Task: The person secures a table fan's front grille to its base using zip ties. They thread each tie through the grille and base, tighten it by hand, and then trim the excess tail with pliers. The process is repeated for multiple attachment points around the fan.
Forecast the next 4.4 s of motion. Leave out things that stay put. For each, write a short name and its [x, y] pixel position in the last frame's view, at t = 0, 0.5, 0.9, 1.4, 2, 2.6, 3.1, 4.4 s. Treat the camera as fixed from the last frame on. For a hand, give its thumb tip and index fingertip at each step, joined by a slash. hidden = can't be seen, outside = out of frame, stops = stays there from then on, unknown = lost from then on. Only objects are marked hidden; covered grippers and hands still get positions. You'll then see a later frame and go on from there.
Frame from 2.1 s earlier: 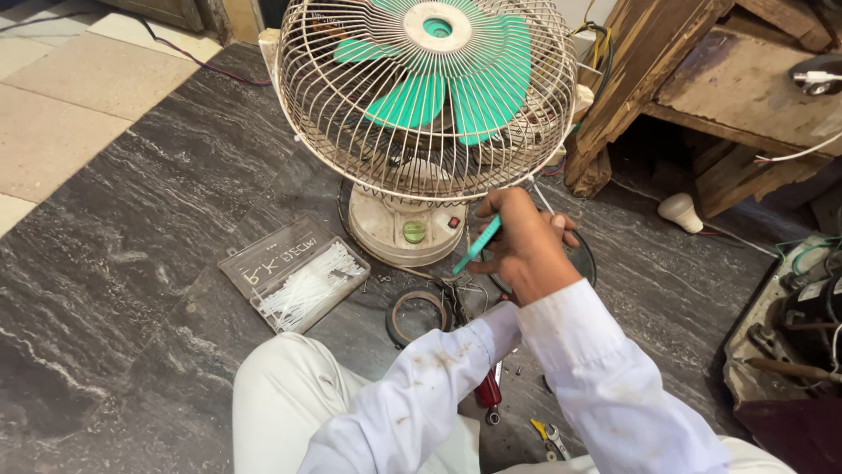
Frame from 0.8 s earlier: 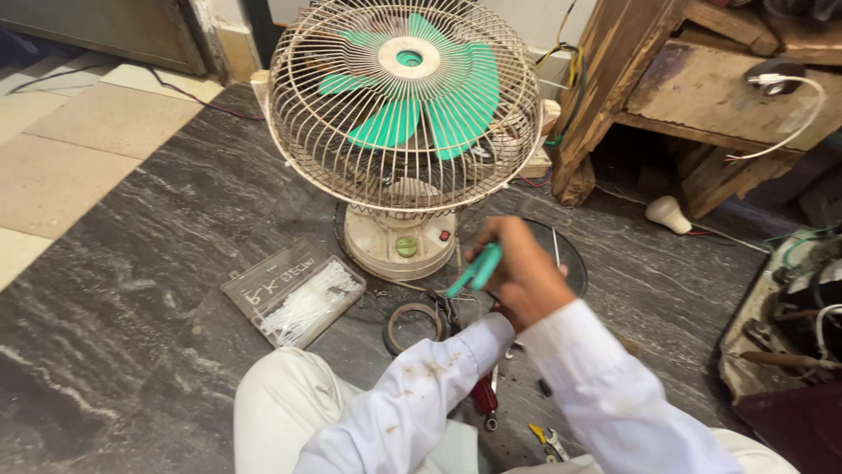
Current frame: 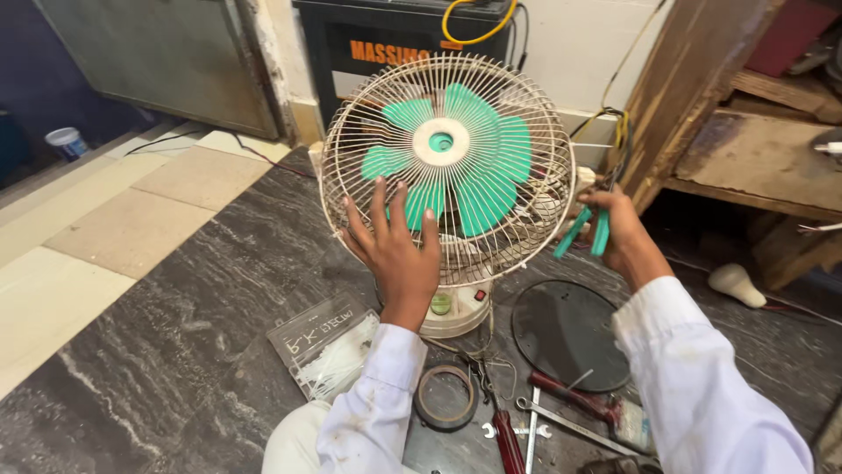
table fan with green blades: [445, 191] [469, 184] [470, 188] [470, 188] [470, 188] [470, 188] [457, 182] [443, 172]
green-handled cutting pliers: [595, 215] [547, 317] [577, 315] [578, 273] [593, 285] [607, 277] [603, 296] [519, 224]
left hand: [426, 214]/[403, 188] [373, 157]/[351, 170] [571, 310]/[549, 277] [531, 288]/[557, 315] [536, 272]/[551, 281] [584, 286]/[558, 244] [491, 316]/[500, 267] [454, 225]/[470, 229]
right hand: [587, 197]/[587, 181] [532, 317]/[540, 260] [556, 281]/[550, 269] [572, 276]/[586, 255] [599, 326]/[560, 261] [603, 301]/[583, 255] [611, 321]/[569, 282] [518, 243]/[513, 208]

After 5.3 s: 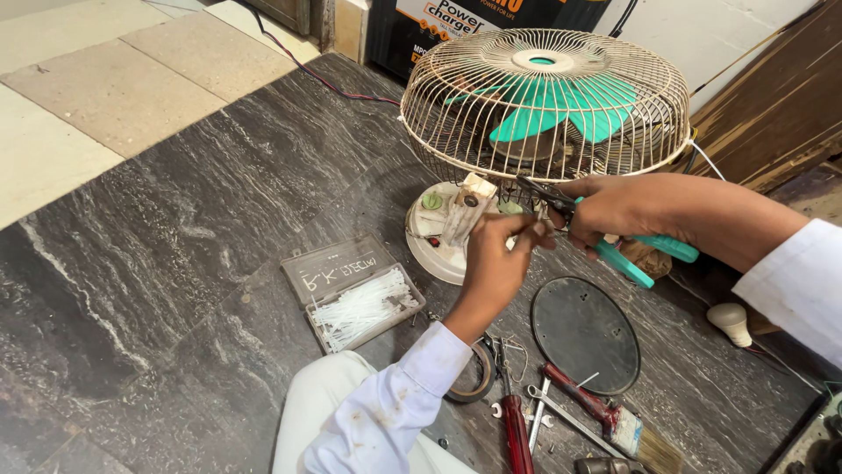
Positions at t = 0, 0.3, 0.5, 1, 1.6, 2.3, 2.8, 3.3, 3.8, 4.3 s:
green-handled cutting pliers: [592, 226] [582, 234] [578, 236] [569, 236] [612, 269] [641, 318] [666, 304] [730, 305] [650, 269] [617, 262]
left hand: [541, 220]/[548, 224] [521, 216]/[529, 211] [522, 215]/[529, 208] [554, 237]/[564, 228] [570, 244]/[559, 207] [611, 272]/[610, 261] [575, 250]/[583, 247] [611, 283]/[600, 252] [590, 184]/[629, 142] [574, 227]/[614, 182]
right hand: [572, 247]/[546, 211] [571, 257]/[547, 230] [575, 260]/[550, 216] [584, 252]/[597, 221] [601, 305]/[575, 230] [649, 361]/[618, 295] [672, 344]/[632, 285] [690, 341]/[699, 264] [628, 274]/[618, 237] [596, 254]/[586, 227]

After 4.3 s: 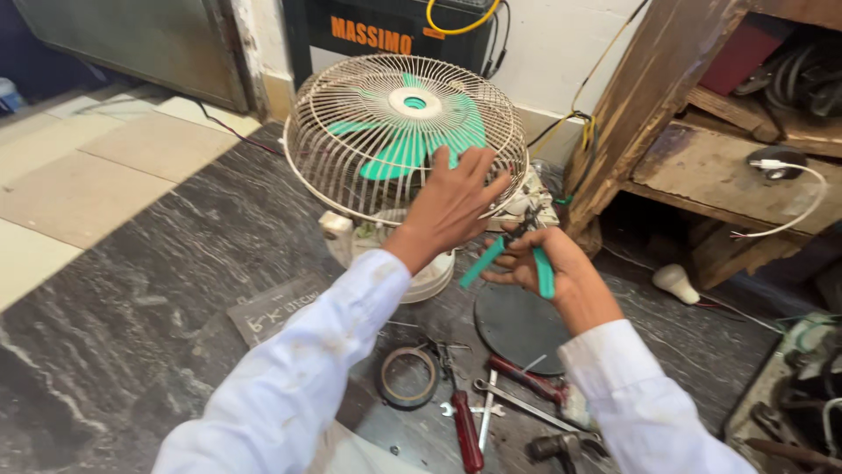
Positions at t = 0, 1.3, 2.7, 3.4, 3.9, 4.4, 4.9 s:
table fan with green blades: [405, 165] [409, 170] [407, 171] [408, 167] [424, 171] [450, 182] [499, 213]
green-handled cutting pliers: [520, 246] [505, 257] [511, 257] [514, 312] [519, 358] stops
left hand: [484, 225]/[501, 178] [493, 236]/[505, 198] [493, 240]/[498, 206] [484, 231]/[501, 200] [367, 101]/[329, 59] [368, 188]/[360, 208] [463, 271]/[439, 255]
right hand: [513, 245]/[502, 223] [511, 259]/[498, 245] [519, 259]/[500, 245] [511, 307]/[507, 293] [487, 310]/[514, 295] [487, 147]/[516, 136] [536, 221]/[593, 148]

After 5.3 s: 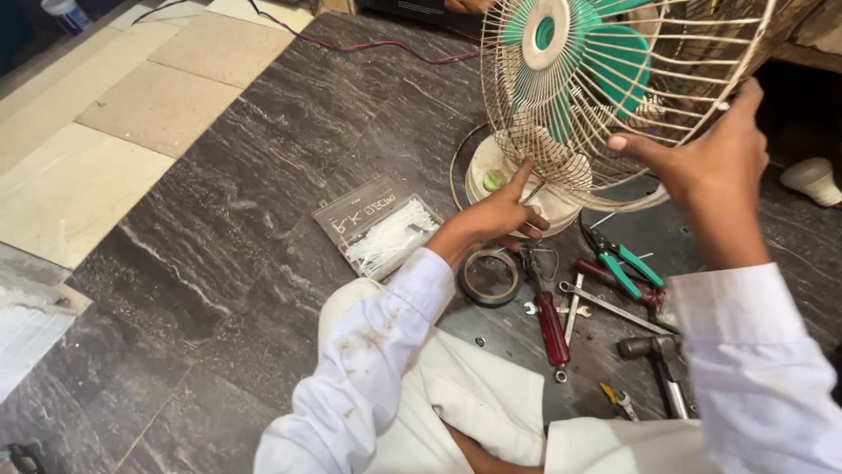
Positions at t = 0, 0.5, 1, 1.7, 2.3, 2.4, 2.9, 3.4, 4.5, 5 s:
table fan with green blades: [599, 95] [609, 86] [622, 78] [624, 103] [598, 104] [599, 107] [595, 111] [594, 132] [590, 150] [592, 149]
left hand: [536, 213]/[522, 164] [542, 214]/[541, 164] [461, 81]/[482, 93] [485, 118]/[515, 116] [475, 143]/[494, 140] [474, 143]/[492, 140] [469, 143]/[490, 136] [468, 135]/[489, 127] [462, 176]/[465, 169] [457, 162]/[471, 162]
right hand: [616, 144]/[715, 89] [654, 175]/[746, 79] [671, 193]/[750, 90] [692, 209]/[761, 128] [686, 205]/[726, 167] [688, 204]/[728, 166] [690, 194]/[724, 160] [644, 216]/[680, 185] [691, 209]/[716, 177] [709, 196]/[734, 169]

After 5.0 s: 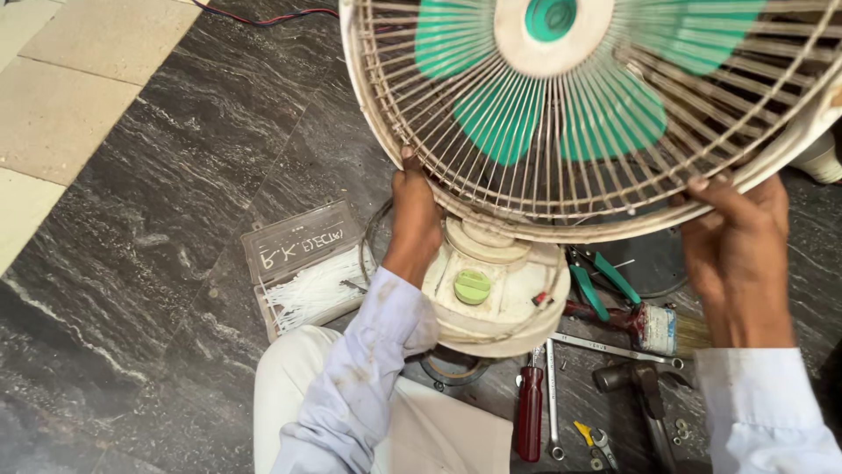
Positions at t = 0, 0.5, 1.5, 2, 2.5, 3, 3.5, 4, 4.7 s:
table fan with green blades: [559, 132] [543, 149] [537, 167] [543, 171] [549, 174] [554, 177] [546, 193] [546, 195] [487, 162]
left hand: [407, 153]/[426, 149] [407, 169]/[431, 172] [390, 185]/[382, 182] [350, 251]/[355, 247] [355, 238]/[356, 239] [348, 233]/[352, 233] [345, 235]/[350, 236] [340, 224]/[342, 221] [332, 129]/[339, 132]
right hand: [695, 187]/[724, 152] [683, 165]/[718, 144] [649, 163]/[656, 155] unknown

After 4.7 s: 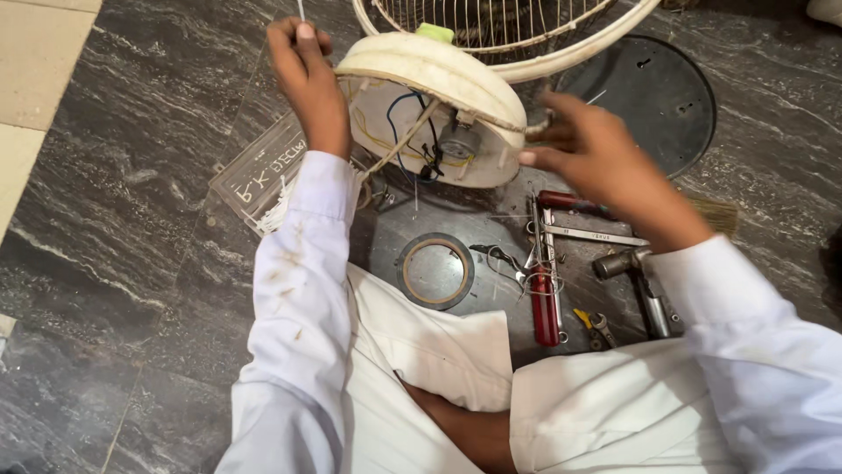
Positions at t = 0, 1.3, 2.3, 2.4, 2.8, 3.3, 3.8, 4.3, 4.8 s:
table fan with green blades: [474, 46] outside outside stops
white zip tie: [301, 12] [507, 43] [648, 8] [640, 11] [628, 36] [607, 35] [602, 27] outside [679, 42]
white zip tie: hidden hidden hidden hidden hidden hidden [315, 96] [643, 25] outside
left hand: [302, 29]/[310, 33] [490, 45]/[482, 52] [297, 93]/[289, 94] [325, 134]/[318, 132] [324, 162]/[329, 160] [320, 163]/[322, 159] [316, 103]/[314, 103] outside outside
right hand: [519, 158]/[531, 108] [546, 192]/[551, 134] [684, 46]/[671, 55] [676, 51]/[668, 54] [641, 66]/[631, 68] [650, 61]/[635, 61] [650, 50]/[644, 31] [697, 14]/outside [678, 12]/outside

